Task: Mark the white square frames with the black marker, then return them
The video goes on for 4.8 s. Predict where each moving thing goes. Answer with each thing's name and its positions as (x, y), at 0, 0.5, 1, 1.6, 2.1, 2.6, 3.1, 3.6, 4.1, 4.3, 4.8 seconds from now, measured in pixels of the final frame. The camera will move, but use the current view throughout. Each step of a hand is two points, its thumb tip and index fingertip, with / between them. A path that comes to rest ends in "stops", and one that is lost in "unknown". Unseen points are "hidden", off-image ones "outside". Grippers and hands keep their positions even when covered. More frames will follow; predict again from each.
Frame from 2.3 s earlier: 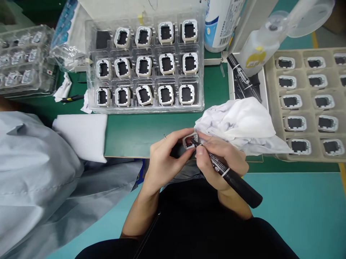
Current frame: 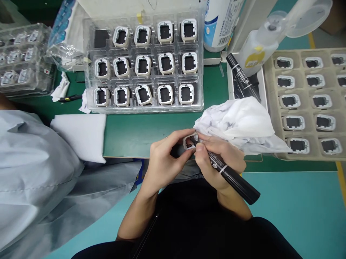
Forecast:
black marker: (228, 173) (226, 173) (232, 175) (230, 174) (231, 176) (228, 177) (235, 180) (233, 182) (230, 178) (233, 179) (240, 180)
white square frame: (191, 142) (191, 142) (189, 141) (189, 143) (189, 142) (189, 142) (189, 141) (188, 140) (187, 141) (174, 130) (95, 36)
left hand: (192, 148)/(195, 132) (191, 147)/(196, 132) (199, 153)/(194, 132) (202, 155)/(193, 134) (200, 154)/(194, 133) (192, 149)/(193, 130) (195, 151)/(191, 125) (193, 150)/(192, 121) (195, 151)/(193, 123) (184, 141)/(173, 107) (109, 45)/(99, 35)
right hand: (197, 144)/(197, 151) (197, 144)/(195, 152) (201, 148)/(203, 153) (198, 147)/(201, 152) (198, 149)/(202, 153) (195, 148)/(198, 152) (202, 152)/(203, 157) (201, 156)/(204, 161) (201, 153)/(205, 155) unknown

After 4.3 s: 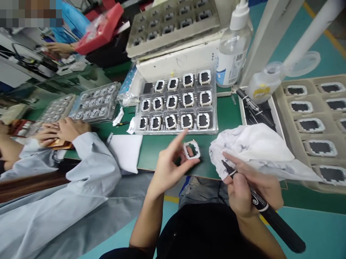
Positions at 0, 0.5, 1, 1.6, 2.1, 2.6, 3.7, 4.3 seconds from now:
black marker: (246, 201) (255, 204) (254, 204) (255, 204) (243, 191) (244, 191) (240, 193) (240, 193)
white square frame: (191, 150) (143, 87) (145, 88) stops
white square frame: (159, 86) (159, 86) (159, 85) (196, 145) (206, 156) (208, 157) stops
left hand: (199, 160)/(191, 132) (150, 91)/(145, 86) (163, 89)/(155, 87) (206, 150)/(196, 137) (213, 165)/(209, 149) (212, 163)/(211, 151) (211, 164)/(211, 151) (210, 165)/(211, 154)

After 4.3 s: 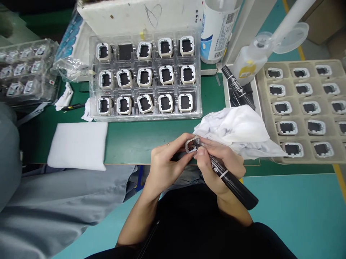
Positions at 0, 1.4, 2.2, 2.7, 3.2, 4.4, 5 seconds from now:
left hand: (195, 151)/(196, 140) (197, 152)/(196, 138) (197, 152)/(196, 135) (196, 152)/(197, 137) (198, 154)/(196, 136) (198, 151)/(196, 128) (196, 149)/(194, 127)
right hand: (198, 148)/(199, 150) (201, 148)/(201, 150) (201, 147)/(202, 151) (201, 146)/(202, 150) (201, 147)/(202, 153) (205, 153)/(207, 158) (202, 150)/(205, 154)

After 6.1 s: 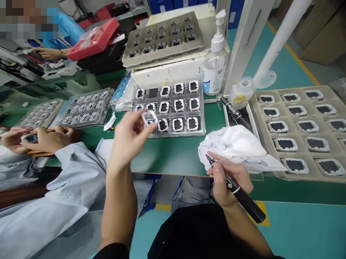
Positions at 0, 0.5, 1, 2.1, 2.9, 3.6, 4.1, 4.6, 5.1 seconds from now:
black marker: (236, 189) (231, 184) (230, 184) (232, 188) (222, 180) (224, 179) (223, 180) (220, 182) (220, 183)
white square frame: (150, 119) (154, 92) hidden (153, 94) stops
white square frame: (165, 91) (165, 91) (166, 91) (185, 147) (197, 154) (197, 155) stops
left hand: (158, 122)/(151, 111) (153, 94)/(152, 83) (170, 93)/(166, 89) (197, 157)/(184, 139) (197, 161)/(200, 149) (197, 161)/(200, 149) (197, 160)/(201, 150) (199, 165)/(199, 150) (198, 164)/(199, 151)
right hand: (211, 166)/(218, 169) (211, 163)/(215, 166) (211, 163)/(214, 165) (211, 164)/(218, 165) (202, 159)/(202, 161) (202, 158)/(203, 162) (202, 158)/(202, 158) (202, 159)/(198, 163) (201, 159)/(199, 163)

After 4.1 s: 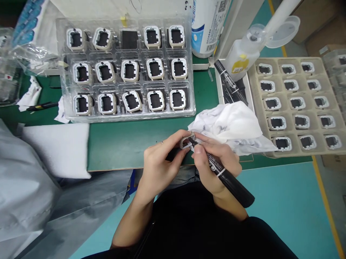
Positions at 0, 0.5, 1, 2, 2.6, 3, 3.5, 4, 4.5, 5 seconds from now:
black marker: (224, 173) (222, 178) (221, 178) (224, 176) (224, 176) (224, 176) (225, 178) (226, 185) (222, 179) (223, 177)
left hand: (186, 147)/(191, 135) (189, 153)/(189, 136) (188, 152)/(190, 136) (190, 152)/(188, 135) (191, 153)/(188, 135) (191, 152)/(188, 135) (192, 155)/(188, 131) (189, 152)/(187, 123) (191, 152)/(188, 126) (194, 154)/(189, 128)
right hand: (195, 146)/(196, 148) (195, 149)/(192, 156) (194, 148)/(193, 155) (194, 148)/(195, 154) (195, 147)/(195, 153) (195, 147)/(197, 153) (195, 151)/(198, 158) (198, 158)/(198, 167) (194, 151)/(197, 159) (195, 150)/(198, 156)

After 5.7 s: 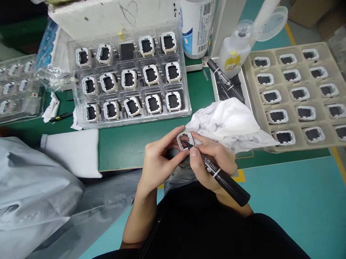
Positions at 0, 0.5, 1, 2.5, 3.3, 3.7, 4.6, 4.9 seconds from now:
black marker: (217, 173) (224, 173) (231, 173) (226, 174) (229, 174) (228, 174) (221, 173) (220, 170)
white square frame: (185, 141) (185, 142) (101, 67) hidden (122, 51) stops
white square frame: (146, 46) (146, 46) (146, 46) (124, 69) (171, 135) (164, 131) (182, 142) (184, 142)
left hand: (190, 150)/(186, 126) (192, 153)/(185, 129) (123, 78)/(85, 49) (154, 75)/(116, 46) (176, 134)/(172, 112) (179, 139)/(162, 110) (194, 149)/(183, 132) (191, 147)/(186, 133)
right hand: (190, 149)/(193, 154) (197, 148)/(201, 151) (204, 150)/(211, 153) (202, 149)/(208, 152) (202, 150)/(204, 155) (203, 149)/(206, 153) (192, 150)/(196, 150) (191, 148)/(194, 150)

